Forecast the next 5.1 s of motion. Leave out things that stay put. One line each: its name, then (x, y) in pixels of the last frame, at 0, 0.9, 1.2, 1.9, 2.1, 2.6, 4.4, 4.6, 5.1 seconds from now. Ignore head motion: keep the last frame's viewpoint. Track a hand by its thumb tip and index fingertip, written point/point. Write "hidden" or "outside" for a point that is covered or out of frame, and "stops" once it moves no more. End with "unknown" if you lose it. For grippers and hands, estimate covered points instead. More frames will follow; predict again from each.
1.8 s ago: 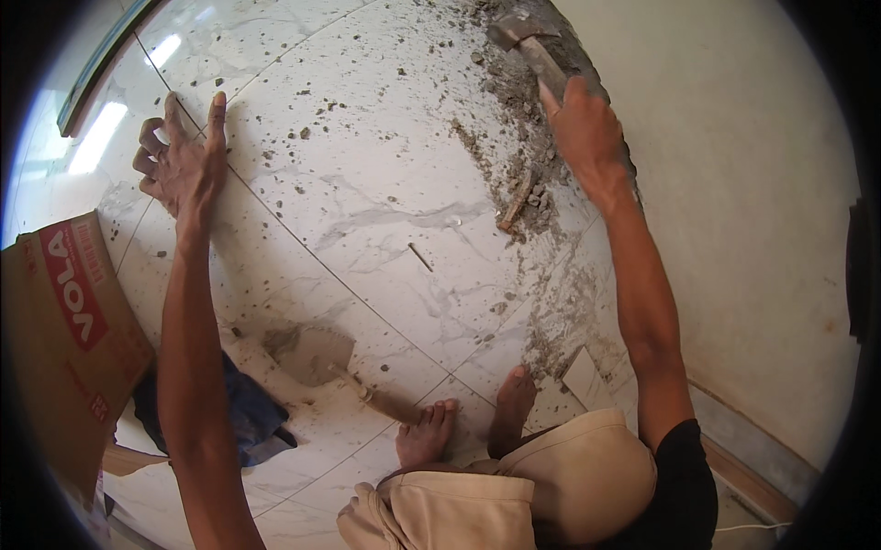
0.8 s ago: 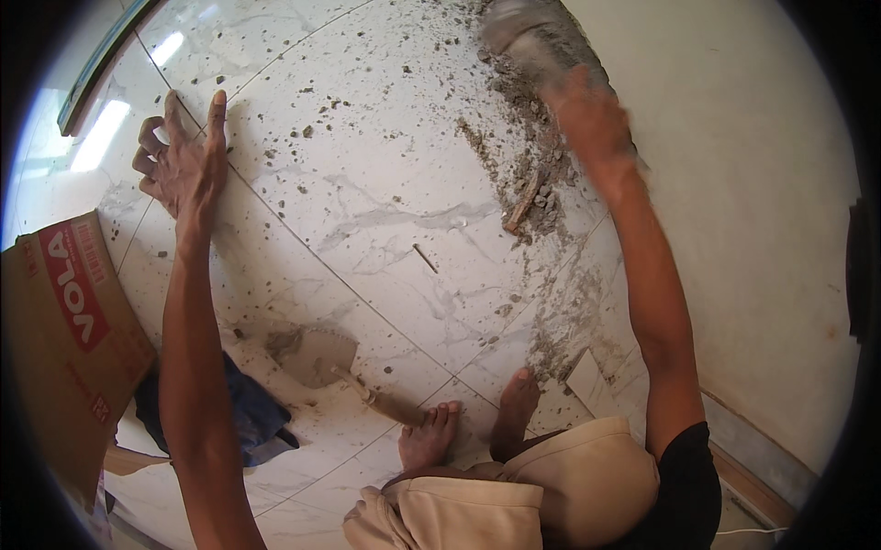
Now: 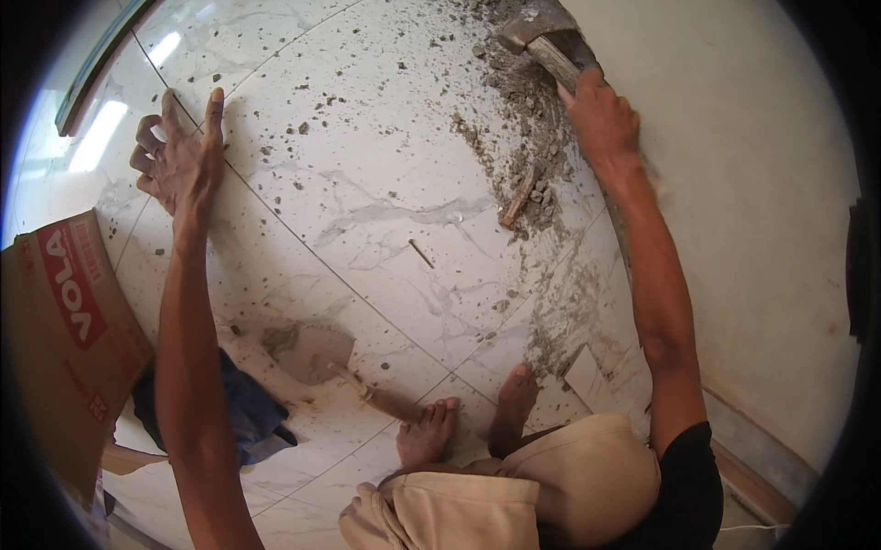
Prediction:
hatchet with wooden handle: (556, 62) (520, 86) (547, 64) (557, 70) (509, 97) (570, 84) (581, 86) (520, 121) (575, 78)
right hand: (552, 94)/(581, 91) (528, 109)/(564, 106) (546, 93)/(581, 94) (555, 98)/(590, 97) (525, 116)/(560, 106) (564, 115)/(592, 112) (562, 119)/(594, 118) (539, 142)/(572, 137) (560, 118)/(591, 112)

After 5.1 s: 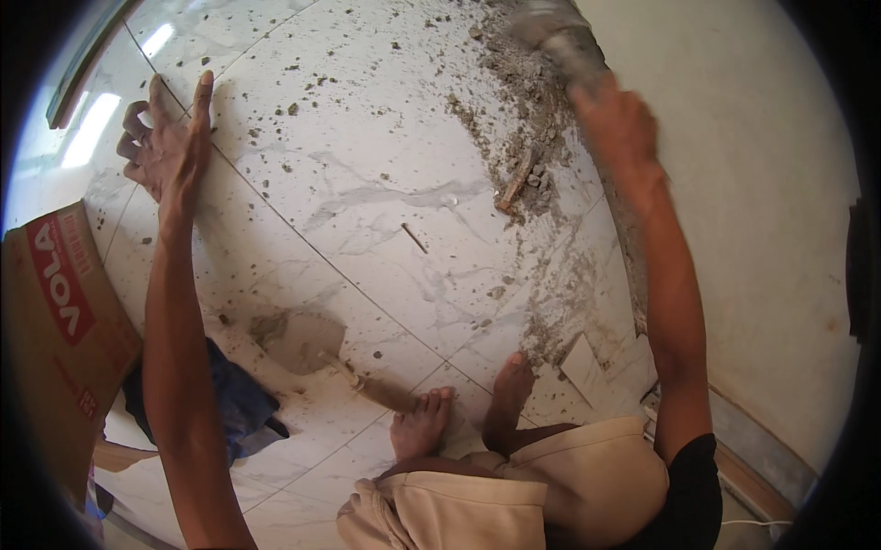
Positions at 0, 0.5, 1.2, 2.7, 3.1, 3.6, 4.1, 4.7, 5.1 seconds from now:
hatchet with wooden handle: (575, 60) (565, 66) (577, 63) (498, 314) (473, 309) (455, 313) stops
long white marble tile strip: (589, 375) (589, 375) (589, 375) (589, 375) (589, 375) (585, 376) (580, 371) (635, 295) (630, 284)
right hand: (559, 101)/(591, 96) (554, 95)/(587, 99) (567, 95)/(597, 91) (492, 331)/(511, 308) (481, 341)/(492, 319) (599, 385)/(603, 394) (595, 391)/(590, 395) (628, 326)/(632, 328) (626, 318)/(628, 322)

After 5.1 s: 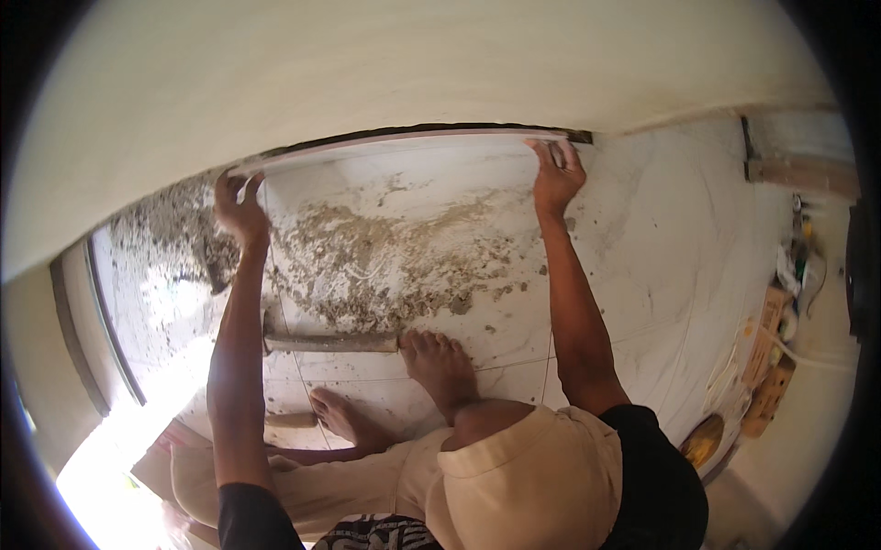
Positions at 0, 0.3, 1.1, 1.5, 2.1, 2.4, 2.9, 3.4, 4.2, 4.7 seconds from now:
long white marble tile strip: (406, 150) (397, 147) (401, 93) (420, 75) (433, 70) (425, 77) (424, 77) (435, 78) (446, 97) (441, 108)
left hand: (257, 178)/(236, 172) (265, 165)/(243, 163) (272, 159)/(247, 154) (273, 158)/(251, 154) (272, 160)/(253, 155) (264, 168)/(247, 162) (265, 168)/(242, 163) (267, 167)/(244, 158) (276, 158)/(250, 159) (271, 166)/(241, 173)
right hand: (532, 145)/(545, 143) (538, 141)/(553, 136) (549, 126)/(574, 130) (554, 125)/(579, 130) (558, 127)/(580, 129) (554, 129)/(573, 130) (552, 129)/(569, 133) (556, 132)/(568, 134) (560, 135)/(563, 134) (560, 154)/(566, 152)

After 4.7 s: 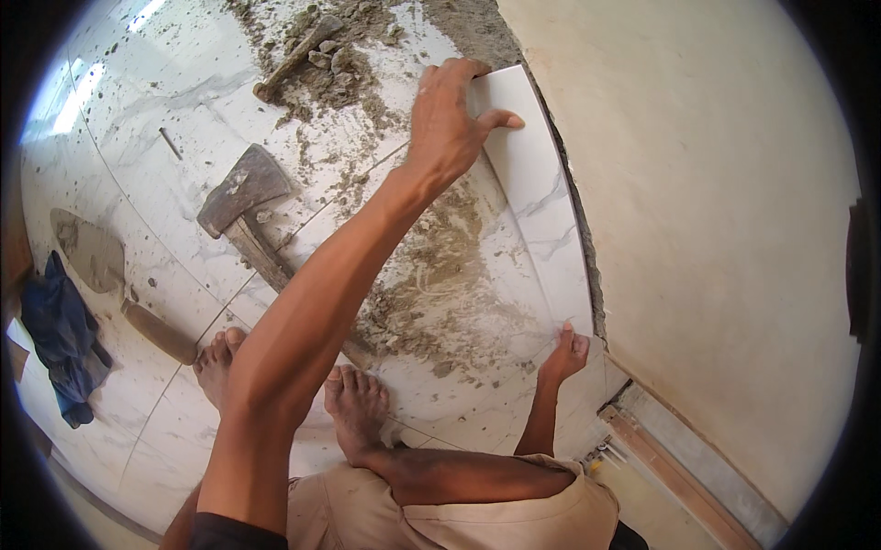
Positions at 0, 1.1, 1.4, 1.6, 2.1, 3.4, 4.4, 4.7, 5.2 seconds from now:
hatchet with wooden handle: (259, 252) (259, 252) (265, 247) (275, 252) (526, 228) (547, 215) (517, 224) (530, 210) (555, 208)
long white marble tile strip: (545, 213) (192, 88) (227, 154) stops
left hand: (514, 122)/(480, 69) (99, 101)/(76, 90) (88, 166)/(66, 138) (104, 207)/(78, 177) (137, 297)/(100, 245) (135, 294)/(103, 236) (133, 295)/(102, 236) unknown
right hand: (567, 326)/(569, 328) (301, 203)/(329, 182) (276, 280)/(293, 231) (285, 279)/(302, 229) (524, 241)/(547, 236) (544, 229)/(567, 229) (522, 233)/(546, 233) (527, 227)/(557, 226) (545, 229)/(577, 226)

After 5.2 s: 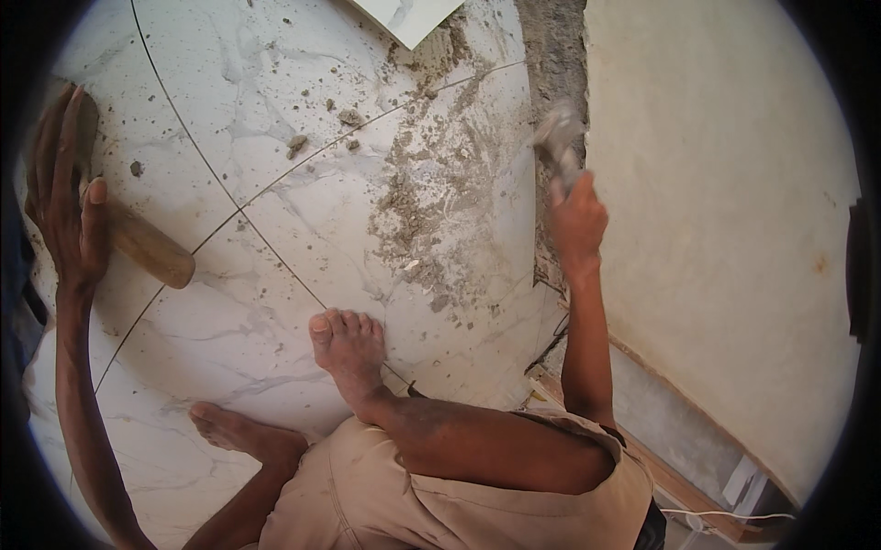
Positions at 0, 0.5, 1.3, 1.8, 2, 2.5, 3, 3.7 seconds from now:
hatchet with wooden handle: (566, 162) (563, 169) (547, 192) (575, 163) (552, 160) (530, 104) (557, 84) (566, 58)
right hand: (547, 180)/(574, 181) (544, 187)/(570, 189) (540, 194)/(564, 196) (555, 184)/(577, 188) (536, 166)/(557, 176) (516, 112)/(544, 119) (541, 99)/(571, 110) (535, 74)/(570, 82)

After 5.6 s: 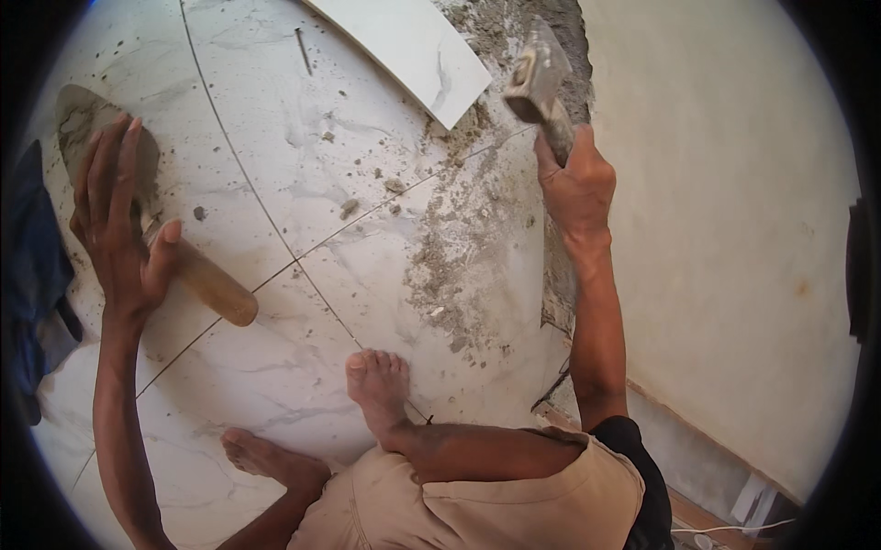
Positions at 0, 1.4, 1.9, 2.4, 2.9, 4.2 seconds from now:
hatchet with wooden handle: (555, 124) (559, 129) (582, 139) (573, 149) (545, 192) (467, 272)
long white marble tile strip: (402, 37) (402, 37) (402, 37) (402, 37) (402, 37) outside
left hand: (181, 216)/(139, 127) (183, 208)/(141, 120) (182, 210)/(144, 122) (187, 210)/(146, 119) (182, 217)/(139, 124) (339, 24)/(316, 39)
right hand: (547, 136)/(575, 144) (544, 143)/(572, 152) (560, 155)/(584, 166) (556, 168)/(579, 175) (541, 194)/(565, 196) (460, 283)/(470, 278)

